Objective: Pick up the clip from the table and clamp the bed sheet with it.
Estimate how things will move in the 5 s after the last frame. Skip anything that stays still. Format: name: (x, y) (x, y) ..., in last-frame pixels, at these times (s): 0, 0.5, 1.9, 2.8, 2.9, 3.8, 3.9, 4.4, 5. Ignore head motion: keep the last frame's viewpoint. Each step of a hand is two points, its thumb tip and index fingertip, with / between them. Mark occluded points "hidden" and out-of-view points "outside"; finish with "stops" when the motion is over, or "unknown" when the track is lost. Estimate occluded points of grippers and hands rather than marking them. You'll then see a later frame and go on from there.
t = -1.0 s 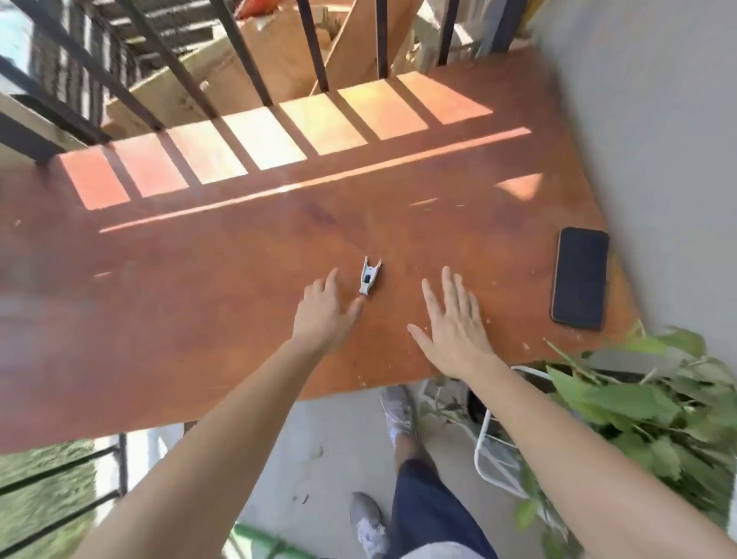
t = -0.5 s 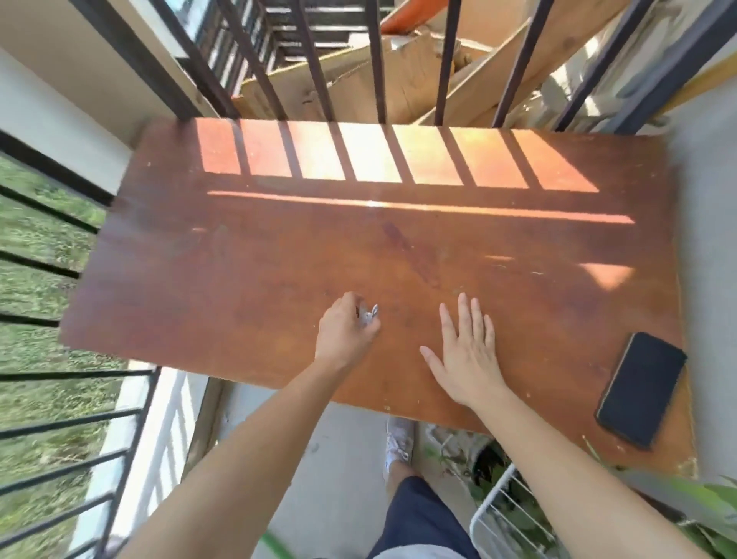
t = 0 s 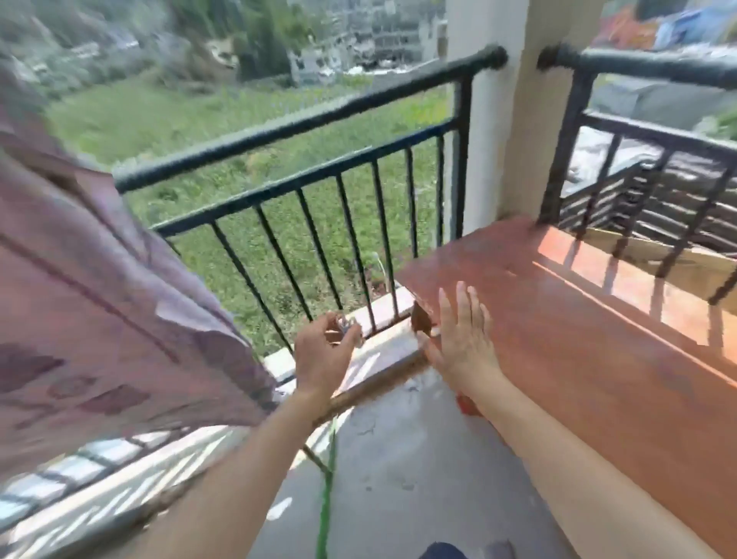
pink patterned bed sheet: (98, 311) (98, 311) (98, 311) (98, 311) outside hidden hidden hidden hidden
right hand: (422, 336)/(443, 294) outside unknown

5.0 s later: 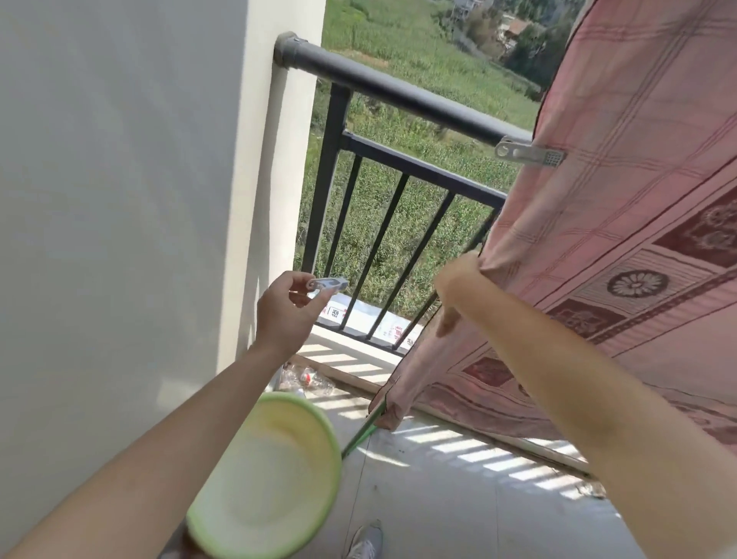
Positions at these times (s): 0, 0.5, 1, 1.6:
small pale blue-grey clip: (329, 284) (352, 313) (385, 346) (399, 353)
pink patterned bed sheet: (616, 248) (638, 268) (638, 282) (640, 295)
left hand: (331, 288)/(317, 281) (343, 328)/(335, 312) (373, 355)/(369, 348) (393, 360)/(388, 355)
right hand: (441, 314)/(451, 285) (408, 311)/(411, 308) (413, 319)/(407, 314) (408, 312)/(407, 302)

